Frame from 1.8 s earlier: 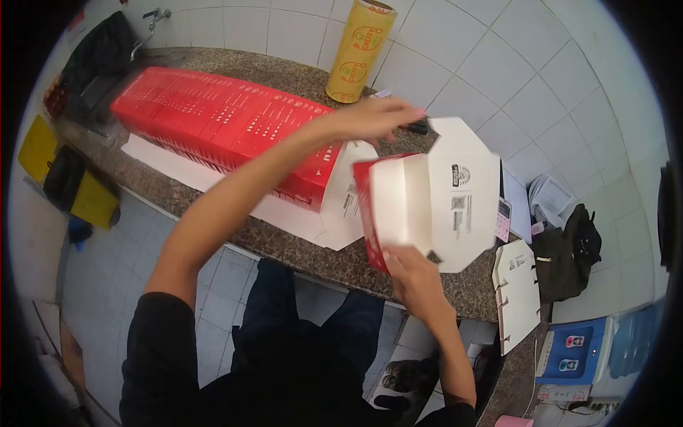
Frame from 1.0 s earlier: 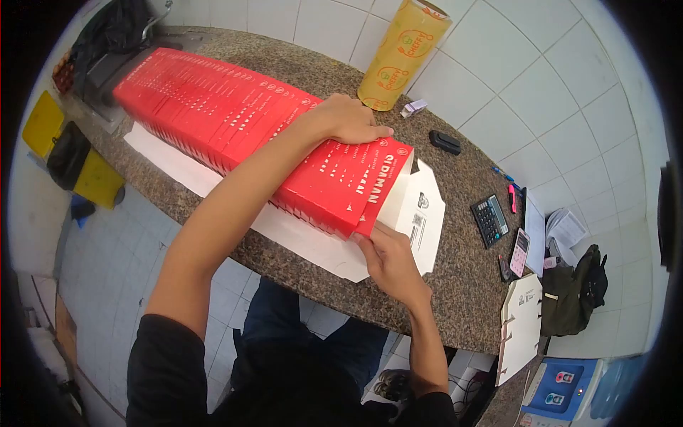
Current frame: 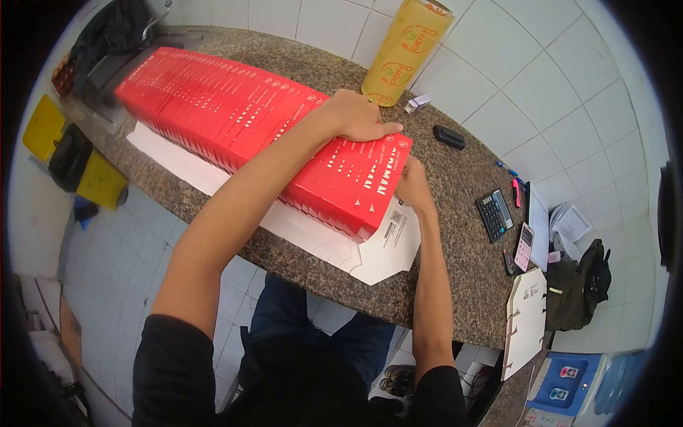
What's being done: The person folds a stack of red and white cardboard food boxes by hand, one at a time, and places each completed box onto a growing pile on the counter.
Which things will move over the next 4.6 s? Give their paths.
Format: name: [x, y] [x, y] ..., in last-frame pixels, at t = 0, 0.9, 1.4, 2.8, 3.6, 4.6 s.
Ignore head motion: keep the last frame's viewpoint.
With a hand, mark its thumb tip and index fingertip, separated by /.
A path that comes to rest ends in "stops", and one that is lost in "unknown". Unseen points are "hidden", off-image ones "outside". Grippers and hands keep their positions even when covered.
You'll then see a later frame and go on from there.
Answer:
bunch of flat cardboard box blanks: [525, 317] [525, 317] [533, 323] [435, 309] [429, 297] [430, 312]
left hand: [400, 126]/[364, 128] [399, 129]/[369, 126] [407, 125]/[378, 120] [413, 334]/[413, 317] [392, 278]/[389, 261] [421, 280]/[417, 277]
right hand: [388, 165]/[384, 156] [399, 205]/[357, 199] [514, 338]/[524, 337] [477, 317]/[478, 310] [468, 330]/[460, 329] [458, 322]/[458, 324]

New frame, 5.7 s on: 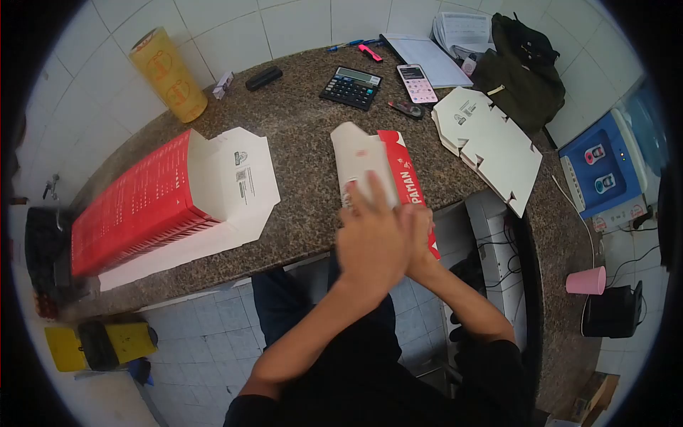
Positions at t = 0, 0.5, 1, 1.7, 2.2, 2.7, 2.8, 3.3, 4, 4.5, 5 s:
bunch of flat cardboard box blanks: [382, 187] [396, 196] [503, 147] [508, 152] stops
red and white food box: hidden hidden hidden [517, 196] [453, 248] [428, 225] [411, 206] [397, 187] [368, 188] [336, 169] [332, 163]
left hand: [394, 208]/[356, 178] [389, 237]/[360, 199] [463, 141]/[439, 100] [474, 240]/[491, 209] [375, 291]/[388, 280] [393, 238]/[402, 215] [403, 233]/[392, 189] [390, 185]/[370, 145] [289, 161]/[361, 141] [308, 167]/[350, 157] [323, 183]/[358, 158]
right hand: [416, 217]/[414, 217] [447, 224]/[448, 219] [557, 176]/[564, 174] [579, 192]/[560, 166] [557, 357]/[509, 292] [454, 310]/[495, 237] [446, 270]/[490, 245] [432, 226]/[436, 201] [421, 224]/[422, 187] [422, 258]/[393, 194] [357, 220]/[378, 187]

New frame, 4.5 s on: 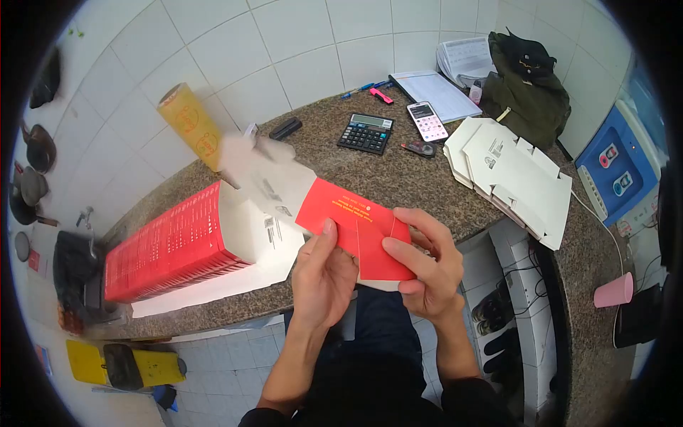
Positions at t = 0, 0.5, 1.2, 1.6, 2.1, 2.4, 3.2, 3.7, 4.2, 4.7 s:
red and white food box: [336, 219] [336, 213] [374, 227] [347, 237] [293, 275] [330, 328] [341, 305] [348, 281] [327, 288] [319, 280]
left hand: [315, 217]/[351, 206] [328, 231]/[359, 207] [347, 239]/[360, 221] [321, 239]/[322, 217] [304, 255]/[323, 246] [319, 261]/[332, 256] [306, 234]/[316, 238] [285, 265]/[274, 253] [283, 268]/[283, 249] [275, 273]/[277, 262]
right hand: [408, 291]/[386, 237] [363, 261]/[377, 231] [377, 245]/[382, 218] [360, 273]/[355, 246] [352, 339]/[330, 336] [372, 269]/[365, 262] [362, 250]/[359, 241] [382, 284]/[386, 238] [376, 281]/[369, 230] [374, 250]/[365, 227]

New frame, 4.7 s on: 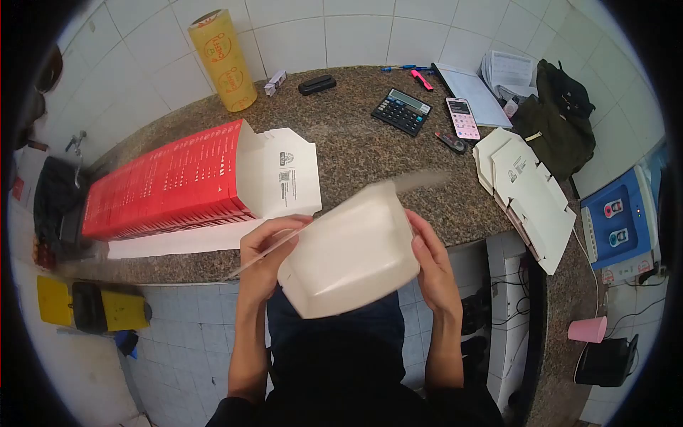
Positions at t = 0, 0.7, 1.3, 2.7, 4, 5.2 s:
red and white food box: [347, 252] [328, 237] [297, 163] [263, 175] [269, 176] [269, 176]
red and white food box: hidden hidden hidden hidden [531, 193] [392, 174]
left hand: [297, 236]/[300, 223] [299, 217]/[283, 195] [243, 91]/[244, 96] [243, 113]/[233, 134] [244, 111]/[229, 132] [435, 257]/[465, 235]
right hand: [412, 233]/[403, 206] [419, 226]/[399, 215] [308, 218]/[297, 211] [268, 145]/[269, 139] [504, 187]/[514, 176] [439, 233]/[437, 223]

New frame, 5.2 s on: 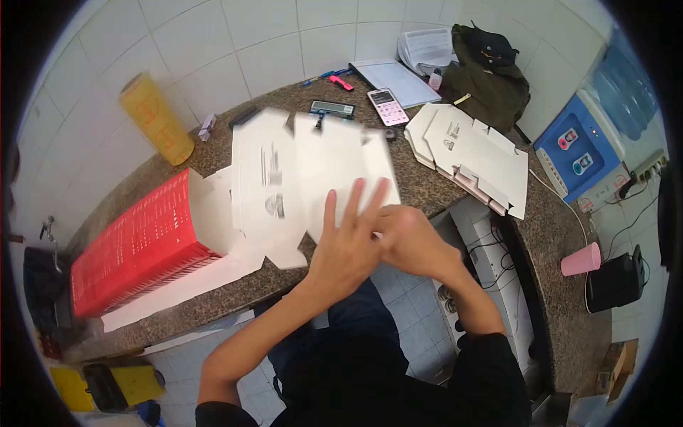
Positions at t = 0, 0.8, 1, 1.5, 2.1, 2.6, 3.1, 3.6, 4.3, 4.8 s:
red and white food box: [315, 181] [323, 210] [319, 203] [305, 203] [286, 175] [258, 186] [256, 186] [321, 219] [288, 227] [277, 250]
left hand: [382, 245]/[399, 215] [332, 228]/[337, 226] [327, 223]/[330, 210] [324, 225]/[319, 205] [273, 161]/[310, 157] [267, 192]/[301, 177] [275, 216]/[273, 191] [292, 235]/[308, 214] [222, 207]/[233, 197] [238, 216]/[262, 209]
right hand: [376, 221]/[371, 213] [383, 216]/[386, 206] [364, 214]/[364, 199] [360, 207]/[360, 184] [373, 223]/[361, 189] [322, 236]/[327, 200] [310, 233]/[306, 203] [344, 190]/[347, 160] [307, 261]/[307, 241] [319, 284]/[308, 274]

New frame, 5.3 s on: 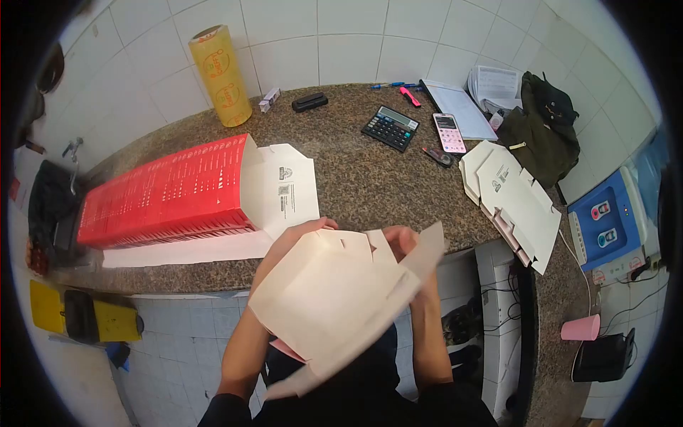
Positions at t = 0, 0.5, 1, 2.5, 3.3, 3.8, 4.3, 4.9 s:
red and white food box: [333, 299] [334, 308] [346, 301] [347, 280] [338, 247] [333, 191] [271, 173] [265, 178]
left hand: [324, 217]/[335, 225] [339, 219]/[345, 226] [335, 209]/[343, 223] [313, 252]/[319, 222] [299, 226]/[294, 211] [267, 113]/[278, 123] [241, 132]/[229, 146] [244, 131]/[238, 141]
right hand: [404, 232]/[381, 236] [353, 250]/[353, 248] [355, 242]/[356, 242] [389, 280]/[375, 231] [396, 221]/[387, 211] [356, 262]/[335, 260] [265, 208]/[254, 197] [254, 210]/[246, 204]

